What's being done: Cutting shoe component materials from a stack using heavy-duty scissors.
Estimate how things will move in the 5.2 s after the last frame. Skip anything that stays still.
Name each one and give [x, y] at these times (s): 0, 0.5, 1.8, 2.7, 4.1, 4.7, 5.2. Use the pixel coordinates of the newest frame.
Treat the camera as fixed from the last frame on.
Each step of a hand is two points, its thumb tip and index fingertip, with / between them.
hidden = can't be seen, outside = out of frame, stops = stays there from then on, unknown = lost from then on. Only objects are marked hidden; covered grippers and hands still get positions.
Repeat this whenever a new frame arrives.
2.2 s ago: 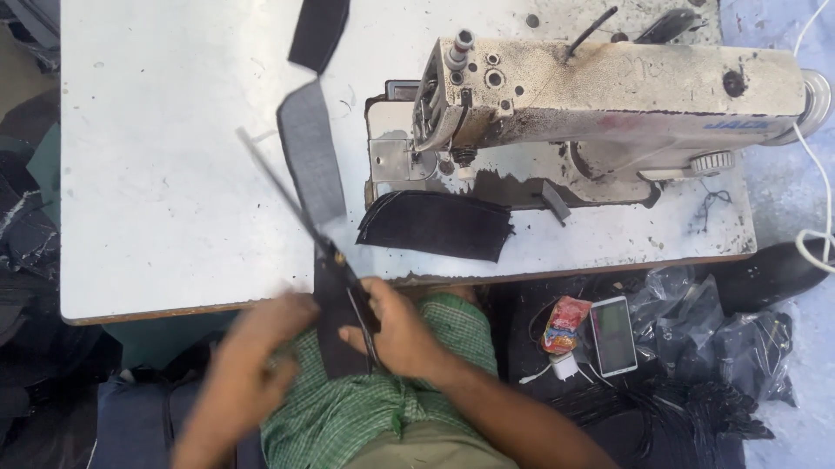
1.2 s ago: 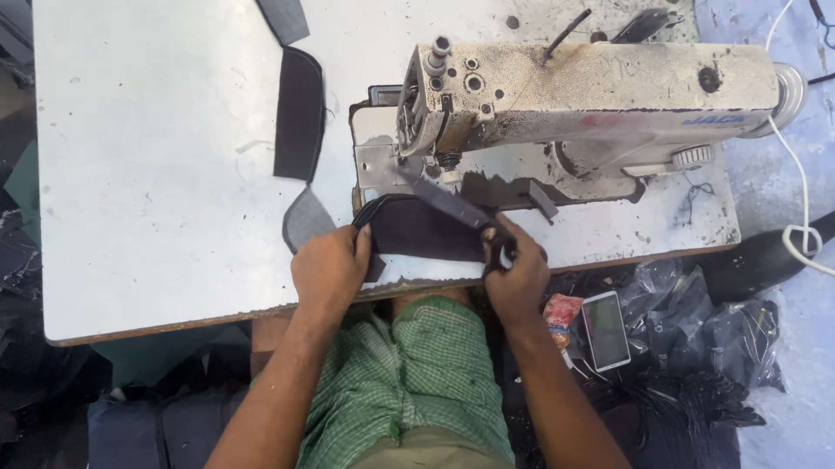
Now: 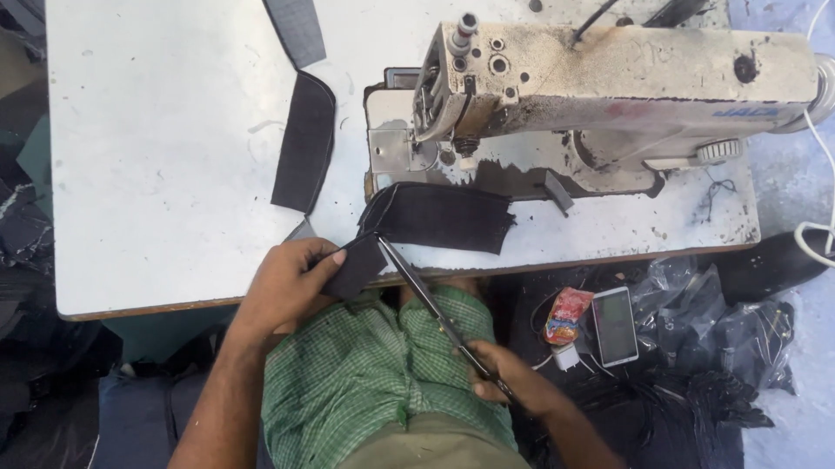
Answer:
large black scissors: [446, 326] [437, 313] [378, 185] [442, 325] [546, 227] [398, 192] [389, 186]
dark curved fabric piece: [342, 264] [340, 273] [450, 215] [440, 213] [440, 213] hidden hidden
dark curved fabric piece: [304, 143] [304, 143] [358, 248] [335, 255] [443, 285] [425, 220] [434, 210]
dark curved fabric piece: [296, 30] [296, 30] [288, 118] [288, 139] [329, 244] [334, 198] [331, 260]
dark curved fabric piece: hidden hidden [289, 18] [292, 37] [343, 134] [349, 84] [314, 144]
left hand: [342, 259]/[339, 259] [341, 279]/[338, 281] [378, 212]/[357, 233] [342, 262]/[336, 251] [366, 314]/[359, 303] [374, 222]/[361, 231] [328, 265]/[321, 262]
right hand: [467, 384]/[455, 351] [447, 371]/[446, 338] [404, 226]/[429, 193] [476, 394]/[456, 355] [504, 282]/[531, 250] [426, 222]/[448, 194] [412, 241]/[431, 201]

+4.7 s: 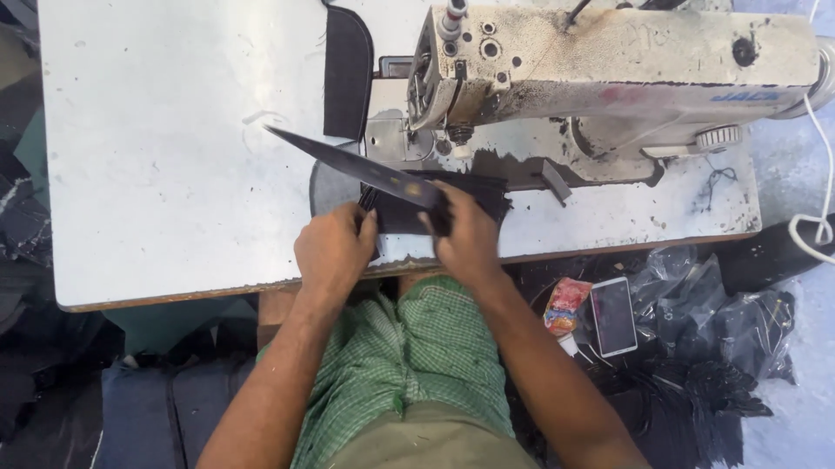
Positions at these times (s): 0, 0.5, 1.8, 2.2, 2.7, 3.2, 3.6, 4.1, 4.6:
large black scissors: [398, 184] [388, 178] [429, 240] [570, 189] [410, 195] [365, 159] [381, 176] [444, 325] [422, 290]
dark curved fabric piece: [424, 211] [433, 201] [434, 192] [434, 192] hidden hidden hidden hidden hidden
dark curved fabric piece: [333, 190] [329, 253] [371, 303] [443, 228] [429, 194] [450, 199] [450, 205] [438, 207] [438, 207]
dark curved fabric piece: [347, 73] [310, 134] [338, 133] [317, 211] [357, 245] [350, 248] [340, 255] [341, 258] [332, 264]
dark curved fabric piece: [322, 26] [316, 25] [324, 26] [289, 109] [299, 100] [301, 108] [304, 138] stops
dark curved fabric piece: hidden hidden hidden [299, 14] [317, 10] [314, 9] [314, 28] [320, 34] [320, 34]
left hand: [373, 214]/[361, 223] [327, 257]/[320, 254] [345, 296]/[365, 275] [369, 257]/[356, 257] [374, 207]/[359, 219] [366, 228]/[349, 227] [347, 262]/[337, 252] [345, 267]/[338, 255] [337, 304]/[343, 290]
right hand: [426, 214]/[448, 185] [412, 233]/[431, 192] [406, 331]/[419, 281] [508, 227]/[548, 206] [456, 225]/[463, 188] [396, 197]/[412, 161] [406, 227]/[424, 183] [469, 387]/[460, 348] [433, 358]/[439, 313]

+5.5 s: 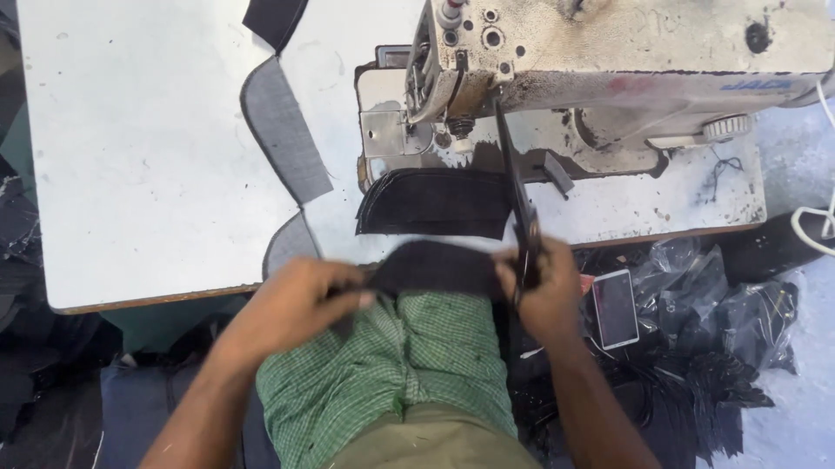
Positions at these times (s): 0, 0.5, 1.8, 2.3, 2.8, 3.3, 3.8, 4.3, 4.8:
large black scissors: [522, 215] [419, 192] [430, 300] [423, 273] [544, 160] [390, 181] [379, 163] [432, 317] [401, 273]
dark curved fabric piece: [437, 270] [430, 210] [441, 201] [441, 201] hidden hidden hidden hidden hidden
dark curved fabric piece: [290, 245] [301, 207] [333, 262] [371, 307] [442, 200] [436, 202] [444, 201] [435, 201] [435, 201]
dark curved fabric piece: [286, 128] [284, 83] [287, 113] [318, 154] [300, 203] [307, 190] [328, 260] [332, 266] [377, 316]
dark curved fabric piece: [274, 20] outside [281, 6] [309, 25] [314, 94] [311, 66] [286, 140] [289, 144] [319, 136]
dark curved fabric piece: hidden hidden hidden hidden outside outside [286, 4] [290, 17] [298, 15]
left hand: [365, 299]/[361, 299] [382, 216]/[367, 229] [335, 269]/[330, 265] [332, 322]/[339, 298] [371, 229]/[355, 238] [375, 215]/[359, 227] [323, 258]/[316, 253] [323, 262]/[317, 257] [359, 320]/[356, 314]
right hand: [500, 266]/[528, 238] [446, 212]/[460, 182] [451, 366]/[448, 332] [414, 334]/[425, 280] [506, 204]/[545, 186] [418, 211]/[440, 179] [399, 219]/[422, 177] [457, 379]/[445, 339] [400, 344]/[410, 294]

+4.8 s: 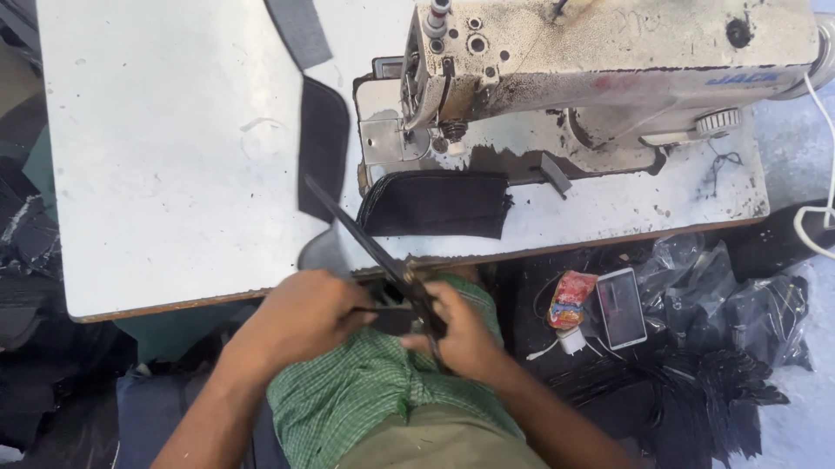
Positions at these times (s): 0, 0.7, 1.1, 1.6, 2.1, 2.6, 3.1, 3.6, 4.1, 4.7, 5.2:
large black scissors: [404, 276] [492, 171] [376, 189] [376, 180] [449, 325] [434, 304] [358, 250] [453, 240] [506, 204] [439, 175] [363, 189]
dark curved fabric piece: [381, 317] [435, 207] [452, 204] [443, 200] [440, 205] [440, 205] [440, 205] [440, 205] [440, 205] hidden hidden
dark curved fabric piece: [322, 146] [343, 217] [350, 224] [332, 262] [338, 263] [327, 269] [339, 292] [346, 288] [409, 254] [433, 208] [434, 209]
dark curved fabric piece: [300, 33] [315, 121] [307, 115] [293, 151] [301, 148] [301, 148] [301, 148] [234, 207] [291, 214] [306, 195] [294, 211]
dark curved fabric piece: hidden [316, 13] [309, 19] [286, 35] [294, 36] [294, 36] [294, 36] [263, 88] [284, 85] [289, 71] [282, 77]
dark curved fabric piece: hidden hidden hidden hidden hidden hidden hidden [295, 3] outside outside outside
left hand: [364, 322]/[361, 317] [382, 230]/[371, 238] [375, 230]/[360, 244] [340, 271]/[338, 263] [343, 272]/[342, 262] [329, 284]/[325, 279] [333, 305]/[351, 283] [277, 259]/[282, 229] [340, 284]/[331, 295] [377, 215]/[361, 233] [346, 249]/[324, 250]
right hand: [405, 346]/[414, 297] [494, 203]/[524, 184] [414, 217]/[419, 181] [401, 229]/[419, 184] [478, 383]/[464, 352] [462, 367]/[452, 327] [375, 319]/[383, 270] [430, 331]/[434, 277] [480, 249]/[508, 215] [490, 213]/[488, 173] [420, 227]/[413, 188]

